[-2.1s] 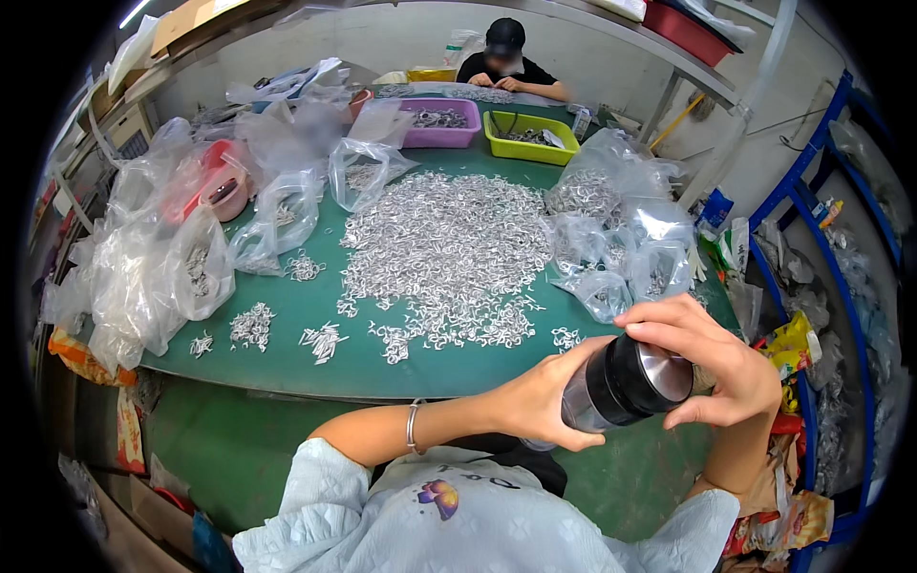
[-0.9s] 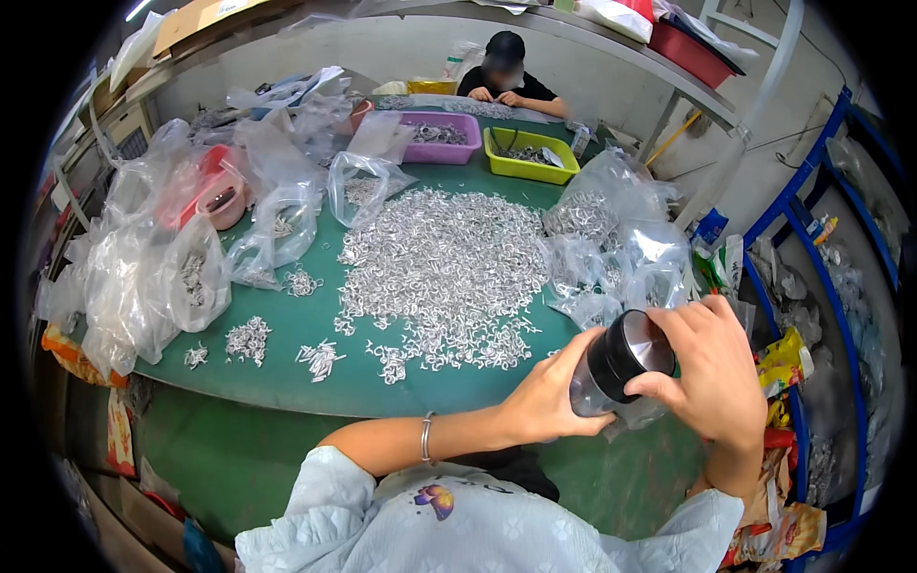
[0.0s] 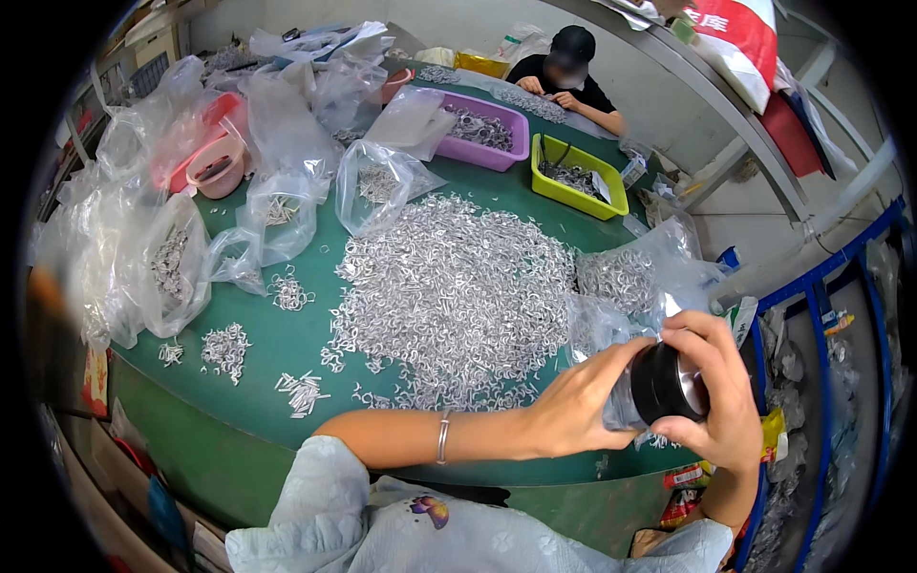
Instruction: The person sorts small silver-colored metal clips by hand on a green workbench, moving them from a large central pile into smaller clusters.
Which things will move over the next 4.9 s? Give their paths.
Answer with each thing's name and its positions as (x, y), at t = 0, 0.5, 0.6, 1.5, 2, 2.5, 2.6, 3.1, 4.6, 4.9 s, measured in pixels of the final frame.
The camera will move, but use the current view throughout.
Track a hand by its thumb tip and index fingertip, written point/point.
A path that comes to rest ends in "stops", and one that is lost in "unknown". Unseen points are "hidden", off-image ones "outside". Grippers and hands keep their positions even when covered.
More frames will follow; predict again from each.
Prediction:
clear water bottle with black lid: (652, 387) (684, 193) (680, 197) (652, 229) (649, 229) (645, 206) (645, 206) (645, 206) hidden hidden
left hand: (634, 430)/(646, 338) (554, 353)/(543, 276) (525, 357)/(518, 287) (469, 378)/(467, 330) (471, 381)/(467, 337) (430, 398)/(468, 362) (435, 409)/(465, 374) (396, 447)/(403, 429) (412, 411)/(420, 394) (415, 414)/(424, 400)
right hand: (643, 422)/(664, 342) (710, 175)/(718, 155) (699, 174)/(708, 157) (663, 216)/(665, 195) (665, 222)/(658, 195) (647, 278)/(640, 250) (593, 363)/(585, 335) (507, 452)/(508, 430) (489, 422)/(494, 403) (481, 415)/(481, 399)

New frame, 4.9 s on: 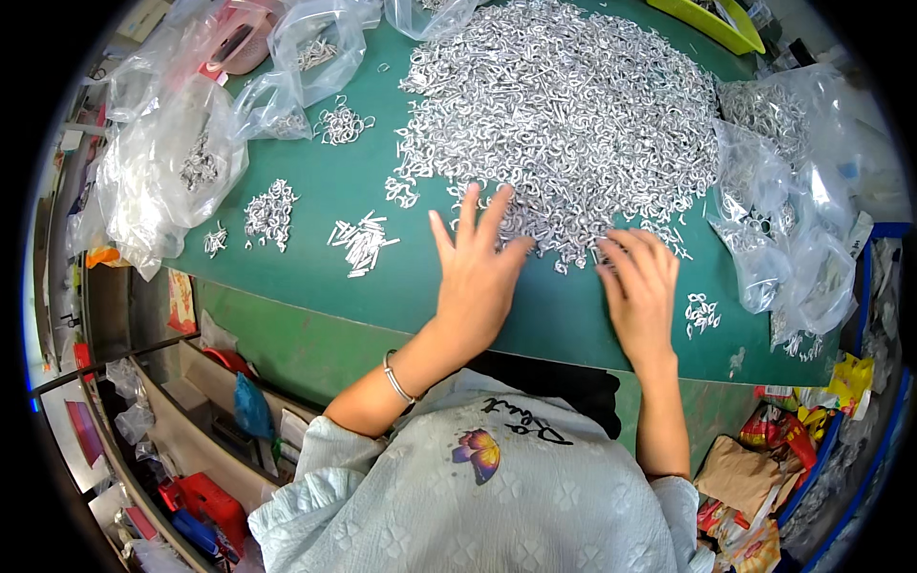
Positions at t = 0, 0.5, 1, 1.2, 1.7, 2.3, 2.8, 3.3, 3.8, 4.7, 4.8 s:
left hand: (518, 263)/(531, 244) (528, 264)/(539, 237) (531, 270)/(538, 253) (511, 265)/(512, 244) (513, 281)/(526, 243) (494, 307)/(485, 257) (488, 291)/(485, 254) (472, 260)/(479, 225) (558, 277)/(599, 252) (559, 235)/(587, 199) (552, 258)/(581, 225)
right hand: (607, 269)/(609, 245) (618, 303)/(623, 275) (591, 273)/(600, 239) (582, 286)/(588, 248) (550, 264)/(543, 225) (550, 275)/(546, 253) (524, 250)/(518, 237) (657, 312)/(663, 308) (670, 300)/(676, 290) (574, 285)/(579, 233) (580, 310)/(578, 259)

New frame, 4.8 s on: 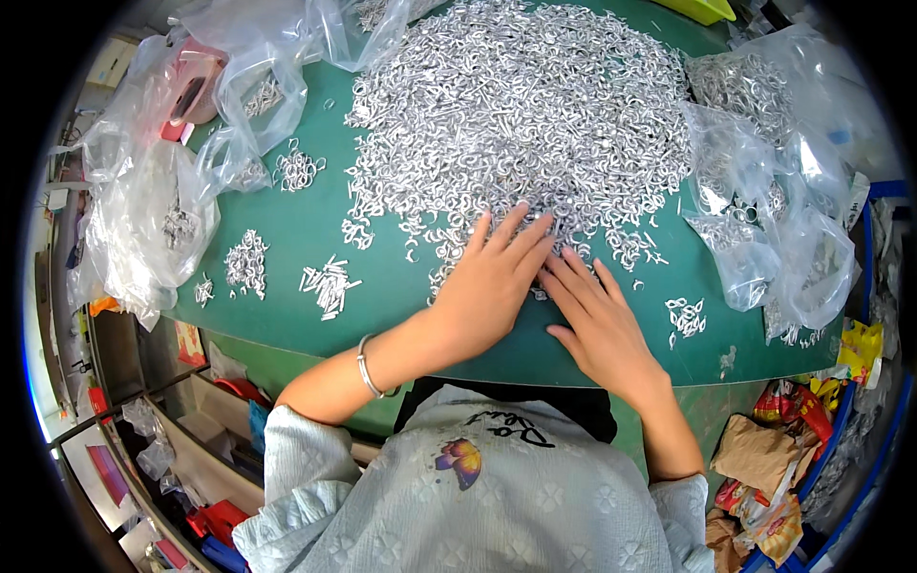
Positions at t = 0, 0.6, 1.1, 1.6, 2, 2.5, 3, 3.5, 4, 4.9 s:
left hand: (517, 278)/(544, 239) (508, 317)/(533, 281) (498, 352)/(526, 325) (477, 337)/(499, 315) (491, 348)/(510, 320) (500, 351)/(514, 312) (483, 363)/(504, 337) (464, 344)/(467, 317) (469, 336)/(471, 310) (549, 426)/(566, 420)
right hand: (552, 327)/(543, 276) (572, 310)/(567, 266) (564, 318)/(558, 277) (574, 343)/(570, 311) (569, 324)/(565, 295) (547, 303)/(539, 254) (549, 351)/(545, 293) (567, 348)/(570, 315) (578, 329)/(582, 321) (689, 329)/(697, 299)

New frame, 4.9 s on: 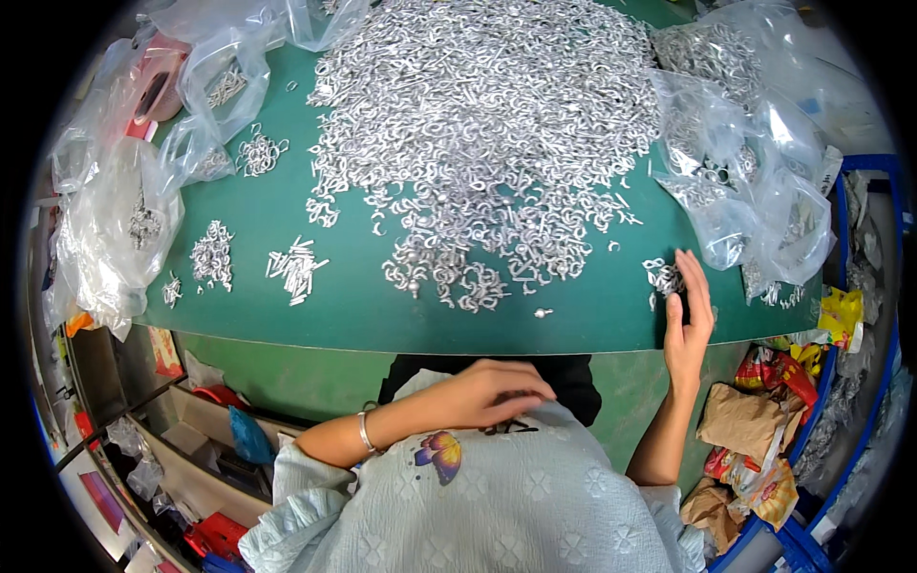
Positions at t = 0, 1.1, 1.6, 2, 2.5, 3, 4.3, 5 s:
small bunch of silver metal clips: (663, 278) (570, 386) (662, 315) (730, 241) hidden hidden hidden hidden
small silver metal stud: (542, 312) (542, 312) (542, 312) (542, 312) (542, 312) (542, 312) (583, 306) (584, 314)
left hand: (533, 399)/(550, 390) (588, 363)/(586, 385) (669, 283)/(682, 300) (731, 220)/(741, 224) (758, 119)/(731, 127) (628, 229)/(643, 208) (536, 325)/(544, 312) (496, 217)/(506, 202)
right hand: (668, 291)/(674, 260) (653, 364)/(653, 351) (689, 298)/(694, 284) (682, 296)/(687, 284) (680, 296)/(686, 286) (675, 292)/(678, 282) (584, 312)/(589, 300) (566, 212)/(568, 190)

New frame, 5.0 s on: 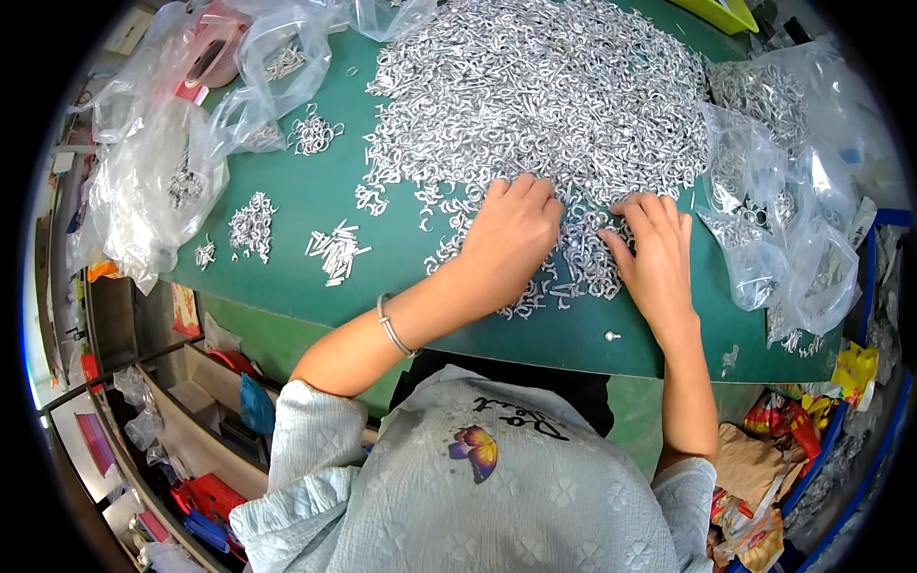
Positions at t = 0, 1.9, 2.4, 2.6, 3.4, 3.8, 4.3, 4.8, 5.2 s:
left hand: (540, 230)/(551, 217) (572, 325)/(589, 308) (525, 260)/(532, 242) (524, 256)/(529, 237) (514, 250)/(529, 234) (558, 287)/(582, 271) (553, 327)/(569, 301) (468, 273)/(471, 248) (462, 270)/(463, 255)
right hand: (608, 233)/(613, 212) (601, 266)/(598, 249) (572, 256)/(572, 235) (591, 241)/(587, 225) (588, 239)/(588, 229) (663, 295)/(662, 287) (604, 339)/(609, 323) (571, 284)/(570, 263) (515, 222)/(510, 204)

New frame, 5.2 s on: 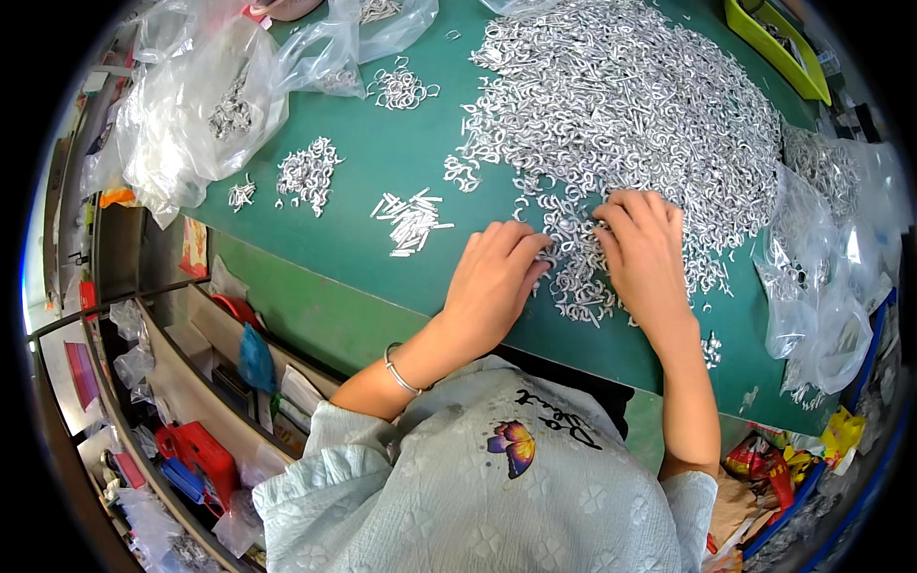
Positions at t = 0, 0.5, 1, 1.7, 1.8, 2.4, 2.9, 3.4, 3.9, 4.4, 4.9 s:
handful of silver metal pieces: hidden hidden hidden (505, 250) (494, 241) (510, 221) (523, 204) (500, 267) (497, 271) (542, 292) hidden
left hand: (538, 267)/(545, 252) (541, 259)/(546, 249) (524, 241)/(528, 230) (509, 257)/(513, 239) (500, 250)/(506, 234) (541, 219)/(543, 206) (550, 214)/(542, 206) (515, 271)/(523, 258) (514, 280)/(523, 261) (545, 300)/(543, 288) (656, 345)/(660, 340)
right hand: (600, 232)/(601, 213) (617, 232)/(617, 225) (712, 346)/(714, 341) (569, 239)/(571, 219) (571, 237)/(577, 217) (613, 230)/(605, 214) (634, 245)/(633, 231) (555, 295)/(550, 279) (563, 277)/(563, 265) (684, 321)/(679, 311) (725, 333)/(732, 324)

